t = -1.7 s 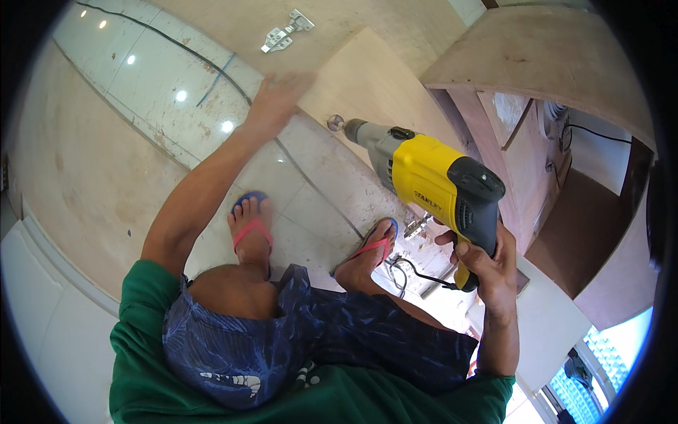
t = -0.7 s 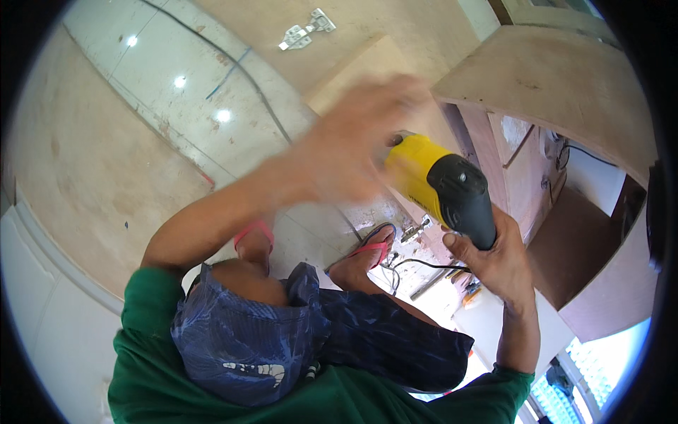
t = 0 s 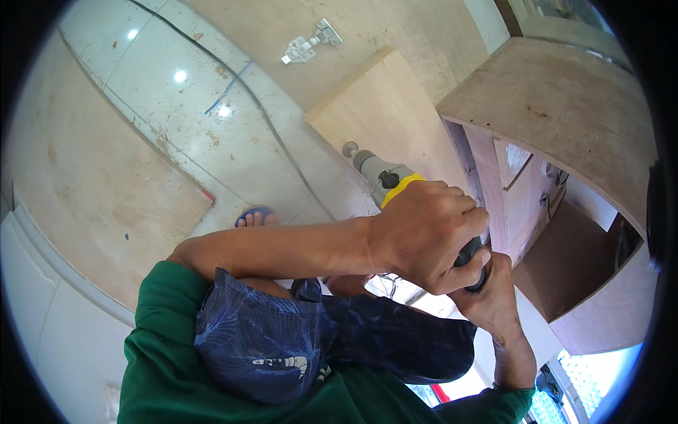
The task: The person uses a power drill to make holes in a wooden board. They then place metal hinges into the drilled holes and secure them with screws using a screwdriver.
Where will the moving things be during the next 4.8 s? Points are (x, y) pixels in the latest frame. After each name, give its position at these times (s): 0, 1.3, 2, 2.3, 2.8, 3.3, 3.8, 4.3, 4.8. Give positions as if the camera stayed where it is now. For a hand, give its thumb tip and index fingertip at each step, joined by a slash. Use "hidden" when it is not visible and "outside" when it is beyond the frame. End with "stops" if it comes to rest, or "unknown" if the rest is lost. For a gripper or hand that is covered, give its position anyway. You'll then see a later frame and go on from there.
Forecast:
yellow corded power drill: (405, 191) (406, 181) (416, 183) (415, 182) (407, 174) (406, 181) (401, 178) (415, 176) (408, 184)
left hand: (477, 259)/(462, 235) (486, 250)/(470, 223) (500, 245)/(481, 220) (498, 245)/(479, 220) (492, 238)/(475, 211) (487, 251)/(472, 221) (486, 248)/(468, 217) (501, 236)/(483, 208) (491, 249)/(477, 218)
right hand: (448, 280)/(455, 262) (455, 274)/(461, 255) (466, 273)/(469, 257) (466, 273)/(468, 259) (463, 265)/(467, 249) (456, 274)/(461, 254) (456, 272)/(462, 251) (473, 263)/(477, 244) (461, 272)/(465, 256)

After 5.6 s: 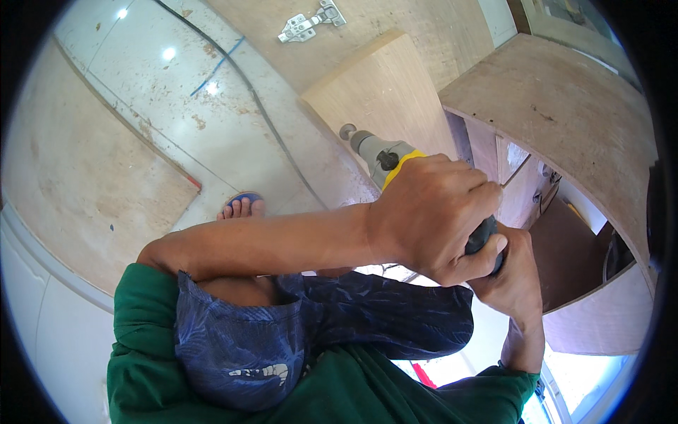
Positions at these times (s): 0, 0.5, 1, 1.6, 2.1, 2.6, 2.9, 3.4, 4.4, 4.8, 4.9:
yellow corded power drill: (403, 169) (413, 180) (407, 181) (419, 174) (405, 179) (406, 172) (414, 173) (414, 177) (412, 183) stops
left hand: (493, 244)/(476, 212) (493, 257)/(477, 227) (485, 260)/(473, 228) (506, 242)/(484, 218) (485, 259)/(470, 228) (493, 248)/(476, 217) (496, 248)/(481, 219) (494, 252)/(480, 222) (492, 262)/(478, 228) stops
right hand: (463, 266)/(468, 243) (462, 271)/(466, 255) (460, 270)/(463, 258) (471, 259)/(474, 243) (457, 272)/(461, 250) (466, 265)/(466, 244) (468, 265)/(469, 246) (464, 268)/(469, 250) (458, 278)/(465, 258) stops

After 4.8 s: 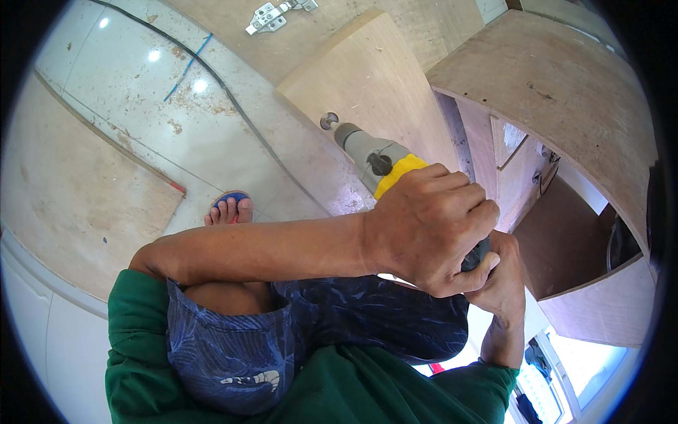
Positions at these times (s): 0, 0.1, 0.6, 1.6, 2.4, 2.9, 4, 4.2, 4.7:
yellow corded power drill: (399, 174) (401, 174) (405, 170) (397, 171) (475, 283) (483, 322) (505, 322) (531, 344) (494, 326)
left hand: (489, 258)/(475, 220) (489, 257)/(476, 220) (497, 247)/(479, 215) (486, 253)/(472, 222) (410, 257)/(433, 226) (295, 133)/(324, 112) (282, 113)/(287, 111) (281, 113)/(283, 121) (273, 108)/(272, 120)
right hand: (454, 274)/(463, 252) (456, 273)/(465, 252) (467, 264)/(471, 244) (452, 268)/(459, 245) (471, 341)/(497, 320) (456, 337)/(459, 321) (430, 318)/(426, 303) (425, 316)/(421, 300) (416, 285)/(417, 271)

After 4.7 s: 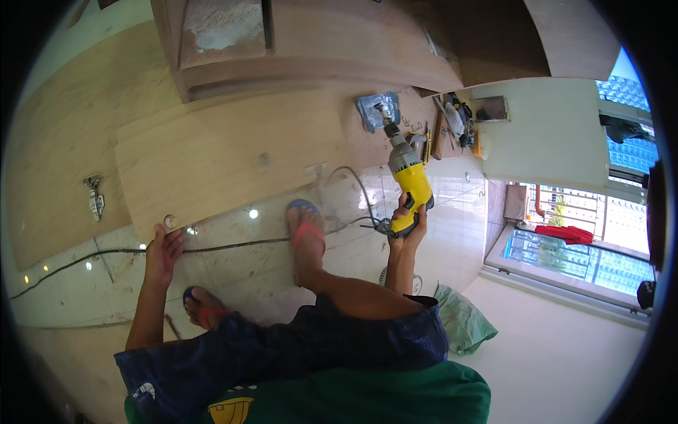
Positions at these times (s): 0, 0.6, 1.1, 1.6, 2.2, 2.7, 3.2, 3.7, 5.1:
yellow corded power drill: (412, 182) (394, 171) stops
metal cabinet hinge: (94, 197) (94, 197) (94, 197) (91, 189) (162, 252) (109, 285) (114, 276) (107, 272) (181, 227)
left hand: (156, 225)/(171, 228) (156, 230)/(174, 237) (104, 226)/(98, 230) (102, 194)/(90, 192) (176, 251)/(171, 257) (111, 277)/(117, 282) (118, 267)/(122, 272) (108, 266)/(114, 271) (181, 220)/(187, 231)
right hand: (424, 204)/(413, 191) (405, 190)/(396, 178) (406, 186)/(397, 198) (395, 195)/(406, 206) (212, 239)/(185, 218) (196, 230)/(183, 193) (155, 170)/(144, 140) (168, 292)/(140, 267) (187, 207)/(190, 204)

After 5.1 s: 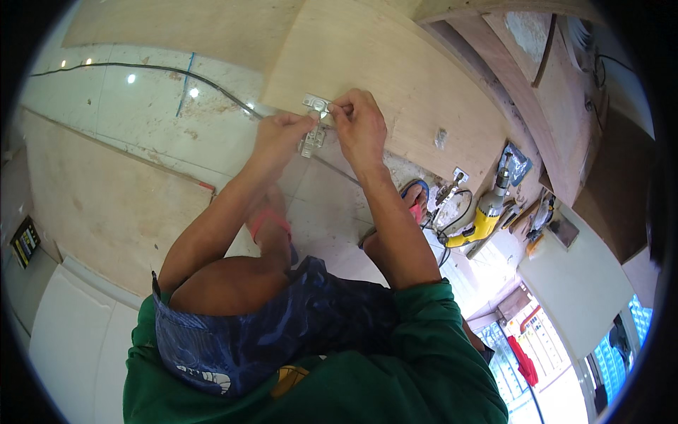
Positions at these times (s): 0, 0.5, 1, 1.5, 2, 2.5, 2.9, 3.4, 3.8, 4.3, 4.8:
metal cabinet hinge: (316, 123) (312, 125) (311, 125) (310, 124) (308, 124) (296, 120) (290, 115) (299, 109) (296, 108) (280, 107) (227, 100)
left hand: (316, 114)/(308, 126) (307, 98)/(304, 103) (305, 99)/(305, 98) (304, 100)/(303, 99) (314, 119)/(314, 121) (295, 115)/(294, 115) (297, 95)/(296, 99) (302, 85)/(304, 95) (299, 89)/(301, 93) (285, 85)/(283, 94) (243, 78)/(217, 99)
right hand: (332, 108)/(338, 108) (332, 107)/(343, 106) (332, 105)/(343, 105) (334, 104)/(343, 104) (330, 108)/(338, 92) (323, 103)/(327, 90) (301, 106)/(321, 86) (458, 222)/(464, 208) (491, 274)/(495, 274) (487, 265)/(489, 266) (500, 264)/(498, 264)

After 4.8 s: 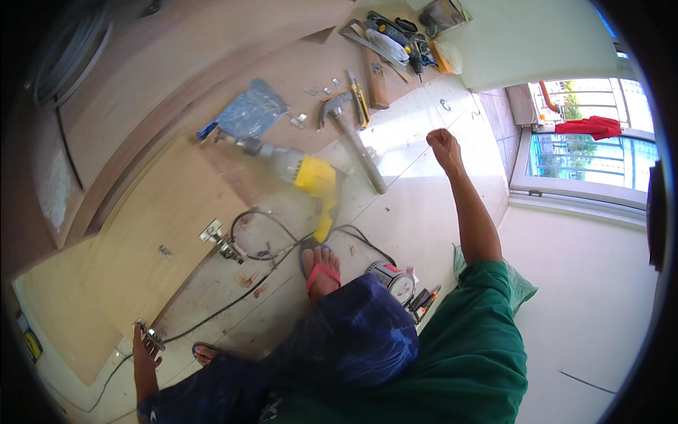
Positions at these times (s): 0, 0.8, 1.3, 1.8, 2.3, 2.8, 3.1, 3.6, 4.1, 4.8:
metal cabinet hinge: (149, 335) (149, 353) (147, 351) (152, 333) (154, 320) (155, 310) stops
dark gray cordless screwdriver: (400, 40) (399, 42) (399, 37) (418, 95) (159, 228) (142, 247) (134, 257) (137, 351) (153, 353) (129, 280)
left hand: (136, 325)/(150, 336) (131, 337)/(143, 344) (131, 334)/(144, 342) (138, 323)/(148, 326) (141, 308)/(151, 314) (143, 305)/(149, 303) stops
right hand: (428, 138)/(429, 137) (408, 74)/(426, 72) (418, 55)/(417, 64) (390, 129)/(390, 119) (179, 203)/(157, 190) (136, 220)/(121, 223) (169, 276)/(156, 246) (159, 360)/(144, 340) (171, 358)/(163, 346) (149, 289)/(129, 266)

